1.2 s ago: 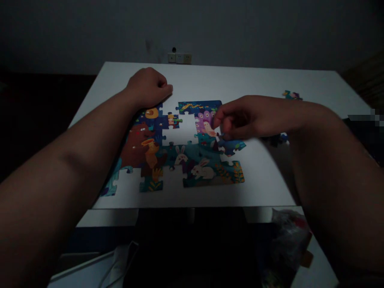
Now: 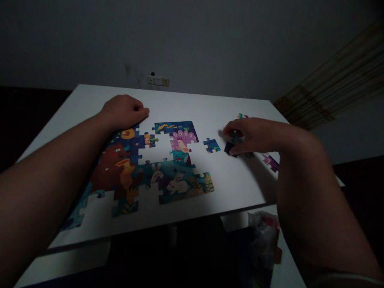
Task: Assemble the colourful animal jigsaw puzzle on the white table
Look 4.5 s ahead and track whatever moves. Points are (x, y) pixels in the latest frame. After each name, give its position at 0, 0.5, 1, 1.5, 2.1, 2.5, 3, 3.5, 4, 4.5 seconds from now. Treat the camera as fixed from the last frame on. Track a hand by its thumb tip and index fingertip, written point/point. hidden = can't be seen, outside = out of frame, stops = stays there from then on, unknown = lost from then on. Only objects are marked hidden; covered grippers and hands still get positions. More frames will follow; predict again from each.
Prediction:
dark blue corner puzzle piece: (230, 148) (229, 146) (189, 123) (200, 156) (200, 163) (201, 164) (202, 162) (202, 164) (191, 137) (124, 125)
left hand: (148, 112)/(140, 118) (150, 113)/(144, 117) (150, 113)/(144, 118) (150, 113)/(145, 117) (152, 112)/(143, 118) (150, 113)/(143, 118) (148, 113)/(141, 118) (148, 113)/(140, 117) (116, 78)/(107, 89) (97, 71)/(92, 84)
right hand: (231, 151)/(224, 138) (226, 155)/(226, 151) (181, 130)/(180, 123) (196, 158)/(197, 155) (203, 165)/(193, 160) (206, 165)/(197, 160) (198, 157)/(200, 159) (199, 162)/(195, 159) (183, 136)/(185, 133) (113, 127)/(106, 117)

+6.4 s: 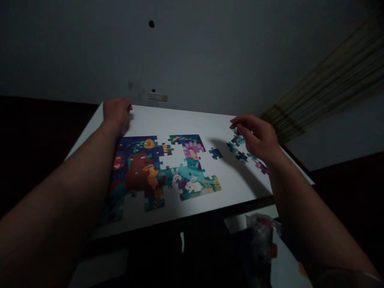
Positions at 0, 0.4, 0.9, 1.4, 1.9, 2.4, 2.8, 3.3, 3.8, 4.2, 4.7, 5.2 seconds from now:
blue puzzle piece: (242, 157) (242, 157) (247, 153) (246, 158) (245, 158) (243, 155) (178, 143) (174, 140) (174, 140) (178, 138) (172, 156) (171, 158)
left hand: (133, 102)/(129, 108) (141, 110)/(139, 114) (150, 114)/(143, 117) (150, 118)/(141, 118) (154, 108)/(147, 110) (141, 116)/(136, 121) (147, 120)/(142, 126) stops
right hand: (235, 126)/(228, 125) (245, 157)/(244, 151) (238, 156)/(238, 152) (237, 161)/(236, 153) (237, 159)/(234, 155) (244, 157)/(244, 150) (181, 142)/(177, 136) (173, 145)/(167, 137) (173, 144)/(166, 136) (178, 144)/(170, 133) (180, 160)/(171, 155) (179, 160)/(173, 159)

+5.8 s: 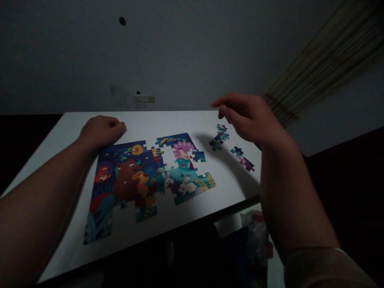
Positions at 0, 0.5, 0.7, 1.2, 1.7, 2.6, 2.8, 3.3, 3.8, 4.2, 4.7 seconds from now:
teal puzzle piece: (215, 145) (215, 145) (215, 145) (214, 145) (207, 148) (166, 160) (167, 160) (167, 162) (162, 164) stops
blue leaf-patterned puzzle piece: (222, 137) (222, 137) (222, 137) (222, 137) (222, 137) (222, 137) (222, 137) (222, 137) (221, 137) (220, 138) (207, 122)
right hand: (216, 110)/(209, 109) (236, 154)/(239, 156) (235, 154)/(233, 151) (215, 150)/(211, 142) (207, 148)/(211, 145) (165, 163)/(165, 159) (166, 163)/(166, 160) (169, 163)/(169, 159) (195, 114)/(192, 120) (217, 135)/(222, 136) (202, 126)/(203, 128)

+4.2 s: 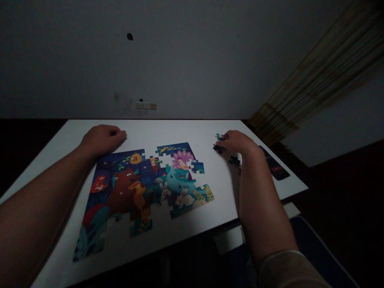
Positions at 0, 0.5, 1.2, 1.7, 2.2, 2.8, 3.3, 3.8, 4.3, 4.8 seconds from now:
blue leaf-patterned puzzle piece: (220, 147) (207, 133) (158, 158) (159, 159) (165, 153) (162, 158) (163, 158) (164, 158) (163, 153) (161, 162)
left hand: (126, 135)/(119, 141) (128, 138)/(121, 142) (157, 161)/(161, 155) (157, 165)/(160, 163) (154, 163)/(158, 162) (151, 161)/(159, 157) (152, 165)/(160, 156) (155, 163)/(161, 156) (156, 160)/(161, 151) (155, 155)/(161, 154)
right hand: (217, 144)/(222, 145) (202, 135)/(203, 137) (165, 159)/(157, 156) (167, 158)/(159, 156) (168, 154)/(161, 149) (167, 156)/(167, 156) (168, 156)/(168, 156) (168, 152)/(166, 152) (167, 150)/(169, 147) (165, 159)/(164, 154)

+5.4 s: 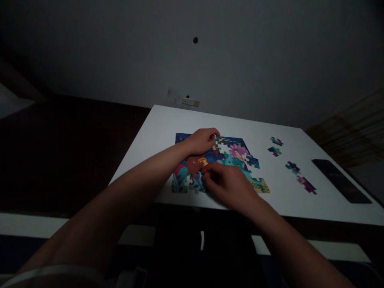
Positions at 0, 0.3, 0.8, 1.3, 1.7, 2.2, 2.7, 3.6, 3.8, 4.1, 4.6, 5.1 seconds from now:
blue leaf-patterned puzzle piece: (197, 184) (197, 187) (194, 183) (192, 182) (190, 183) (190, 183) (185, 179) hidden hidden hidden hidden hidden
pink and purple puzzle piece: (307, 185) (307, 185) (307, 185) (307, 185) (307, 185) (307, 185) (307, 185) (307, 185) (307, 185) (304, 183) (299, 183) (272, 171)
left hand: (213, 141)/(220, 139) (213, 141)/(221, 139) (213, 141)/(221, 139) (213, 142)/(221, 139) (214, 142)/(221, 139) (214, 141)/(221, 140) (213, 145)/(216, 145) (200, 167)/(192, 150) (199, 167)/(192, 152) (200, 168)/(196, 153) stops
right hand: (205, 179)/(200, 178) (204, 184)/(195, 179) (200, 184)/(200, 183) (198, 184)/(200, 183) (198, 186)/(195, 185) (198, 187)/(192, 183) (186, 187)/(188, 180) (225, 193)/(218, 189) (304, 195)/(293, 185) (303, 189)/(305, 183) (297, 186)/(301, 183) (273, 170)/(273, 162)

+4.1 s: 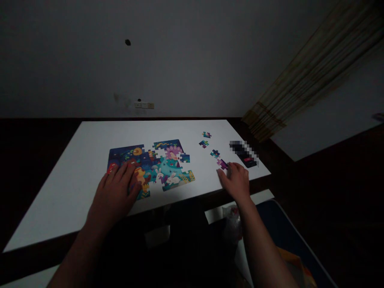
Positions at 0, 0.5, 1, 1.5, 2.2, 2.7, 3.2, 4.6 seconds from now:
pink and purple puzzle piece: (223, 165) (222, 165) (199, 163) (190, 158) (185, 158) (184, 157) (181, 158) (181, 158)
right hand: (221, 170)/(225, 164) (220, 168)/(223, 165) (195, 164)/(198, 157) (189, 157)/(190, 156) (181, 158)/(181, 156) (179, 157)/(180, 156) (178, 158)/(177, 158) (199, 150)/(200, 143)

